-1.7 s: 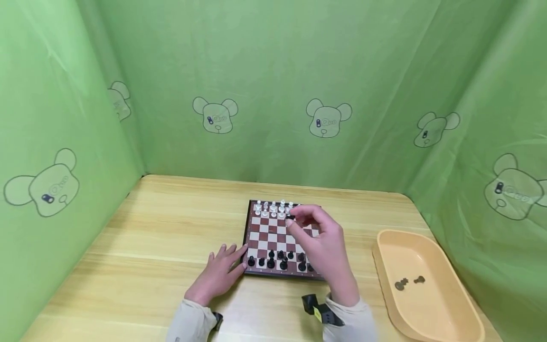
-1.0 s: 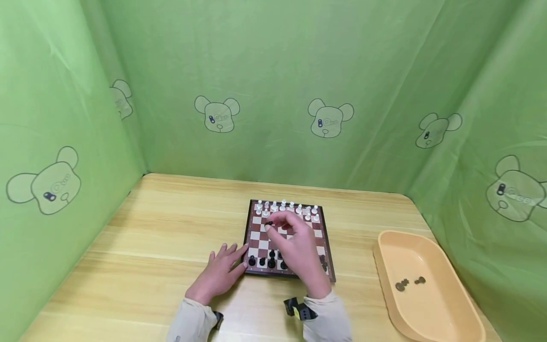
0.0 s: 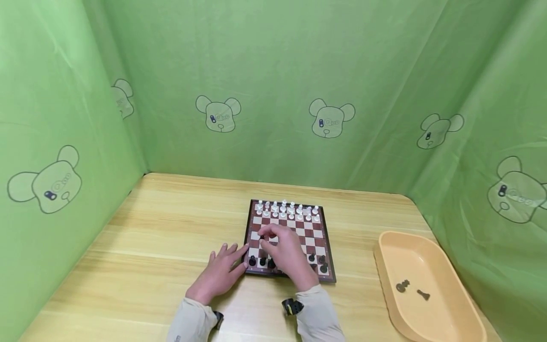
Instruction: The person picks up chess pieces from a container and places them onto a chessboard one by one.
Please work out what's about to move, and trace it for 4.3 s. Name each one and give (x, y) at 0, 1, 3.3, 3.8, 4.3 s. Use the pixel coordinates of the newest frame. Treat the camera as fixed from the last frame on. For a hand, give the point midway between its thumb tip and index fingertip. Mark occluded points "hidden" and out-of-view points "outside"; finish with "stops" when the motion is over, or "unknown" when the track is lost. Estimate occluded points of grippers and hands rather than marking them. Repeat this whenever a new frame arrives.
black chess pawn: (262, 237) (263, 253) stops
right hand: (273, 237) (274, 250) unknown

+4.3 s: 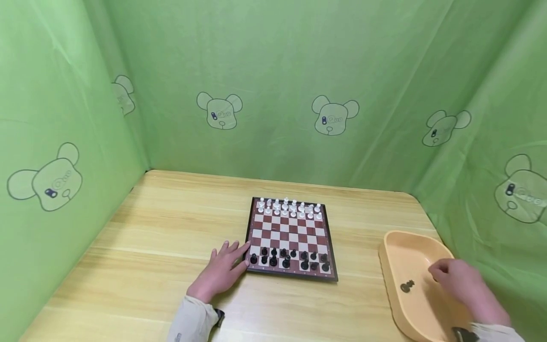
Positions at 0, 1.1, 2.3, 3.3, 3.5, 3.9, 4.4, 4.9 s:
black chess pawn: hidden (417, 237) (305, 225) (254, 237) hidden hidden hidden hidden

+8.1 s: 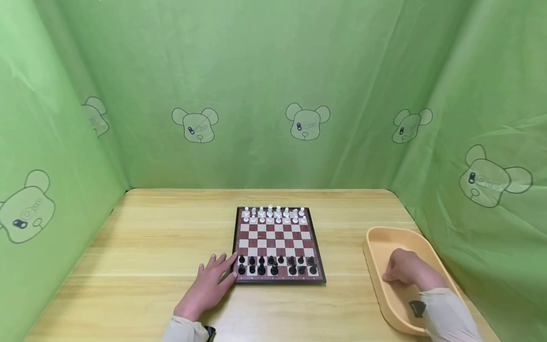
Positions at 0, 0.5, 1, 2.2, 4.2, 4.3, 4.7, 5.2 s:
tall black chess piece: hidden hidden hidden (392, 238) (296, 233) (294, 236) (285, 251) (283, 263)
right hand: (398, 274) (400, 274) (402, 272) (403, 235) (311, 232) (309, 235) (299, 247) (296, 258)

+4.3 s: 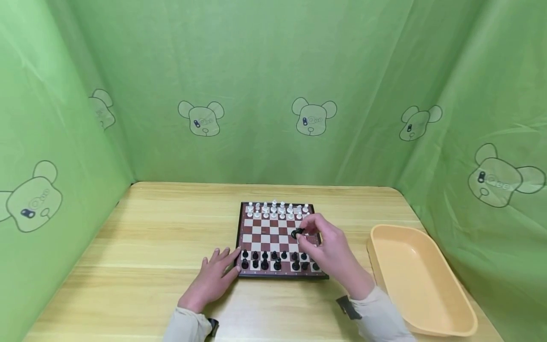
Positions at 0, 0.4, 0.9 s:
tall black chess piece: (298, 232) (289, 247) (287, 259)
right hand: (312, 232) (302, 244) (300, 254)

